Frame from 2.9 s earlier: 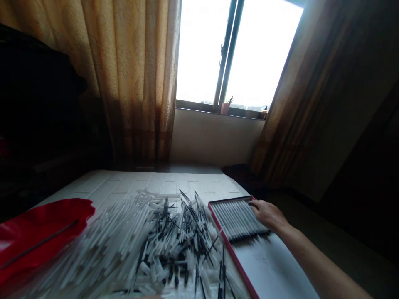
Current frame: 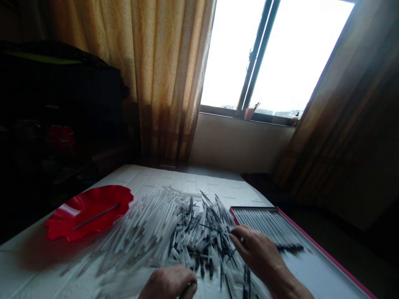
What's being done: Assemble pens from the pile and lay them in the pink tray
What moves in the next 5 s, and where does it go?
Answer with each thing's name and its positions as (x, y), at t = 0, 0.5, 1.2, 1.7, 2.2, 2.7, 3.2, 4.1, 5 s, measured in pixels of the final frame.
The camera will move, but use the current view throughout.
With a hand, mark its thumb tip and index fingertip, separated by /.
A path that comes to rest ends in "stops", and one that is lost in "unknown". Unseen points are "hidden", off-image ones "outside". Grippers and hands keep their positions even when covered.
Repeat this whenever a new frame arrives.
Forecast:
clear pen barrel: hidden hidden (171, 235) (178, 241) (182, 245) (185, 249) (196, 262) (198, 272) (196, 272)
thin black ink refill: (216, 230) (220, 231) (222, 226) (228, 217) (223, 245) (217, 249) (212, 259) hidden hidden
left hand: (186, 284)/(193, 291) (164, 244)/(169, 236) (165, 235)/(168, 236) (176, 242)/(183, 232) (179, 246)/(180, 244) (178, 248)/(182, 244) (190, 268)/(192, 264) (195, 280)/(197, 277) (191, 278)/(195, 274)
right hand: (231, 234)/(231, 240) (238, 237)/(234, 241) (240, 236)/(237, 237) (248, 233)/(245, 229) (250, 244)/(247, 249) (245, 245)/(244, 255) (230, 254)/(226, 267) (217, 270)/(215, 276) (205, 265)/(201, 266)

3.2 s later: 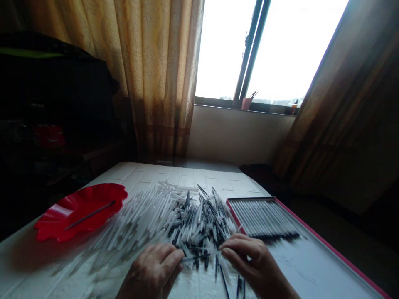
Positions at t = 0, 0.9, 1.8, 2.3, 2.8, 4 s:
clear pen barrel: (187, 258) (190, 267) stops
left hand: (181, 265)/(184, 260) (186, 276)/(189, 272) (183, 274)/(188, 269) stops
right hand: (222, 249)/(219, 261) (212, 263)/(210, 269) (197, 261)/(194, 261) (201, 265)/(192, 263) (202, 265)/(191, 263) (199, 269)/(195, 268)

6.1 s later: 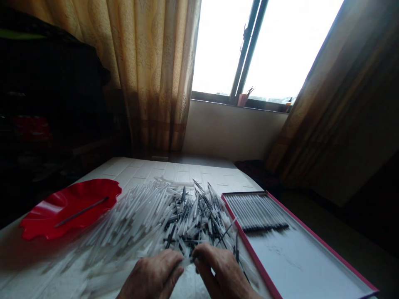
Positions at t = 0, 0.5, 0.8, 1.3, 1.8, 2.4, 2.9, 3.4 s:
clear pen barrel: (186, 262) (186, 265) (184, 259) (170, 242) (176, 233) (175, 234) (178, 238) (185, 258)
clear pen cap: hidden hidden hidden hidden hidden hidden (189, 238) (208, 246)
left hand: (179, 269)/(184, 268) (180, 271)/(185, 269) (178, 262)/(183, 250) (171, 242)/(178, 237) (170, 248)/(174, 245) (173, 246)/(177, 246) (173, 249)/(179, 246) (183, 266)/(190, 262)
right hand: (199, 259)/(195, 264) (196, 259)/(198, 275) (200, 254)/(205, 272) (193, 262)/(191, 276) (215, 236)/(208, 236) (185, 248)/(186, 250) (190, 241)/(187, 243) (208, 246)/(207, 252)

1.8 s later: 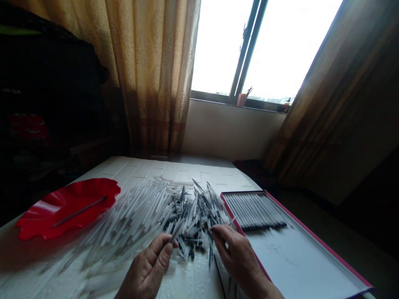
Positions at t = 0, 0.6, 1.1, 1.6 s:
clear pen barrel: (176, 232) (175, 233) (178, 237) (185, 256)
clear pen cap: hidden hidden (189, 237) (207, 245)
left hand: (170, 246)/(173, 244) (173, 245)/(177, 245) (173, 248)/(179, 245) (183, 264)/(189, 261)
right hand: (215, 235)/(208, 234) (185, 247)/(186, 249) (190, 239)/(187, 242) (207, 245)/(206, 251)

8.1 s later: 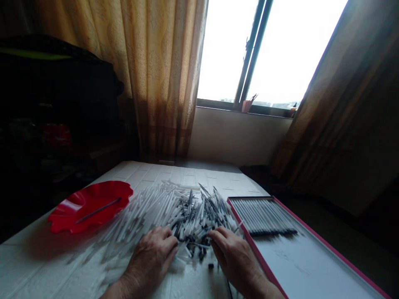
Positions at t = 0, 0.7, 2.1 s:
left hand: (171, 248)/(176, 251) (182, 244)/(191, 232) (180, 244)/(185, 237)
right hand: (213, 240)/(207, 240) (215, 243)/(209, 242) (214, 253)/(214, 263)

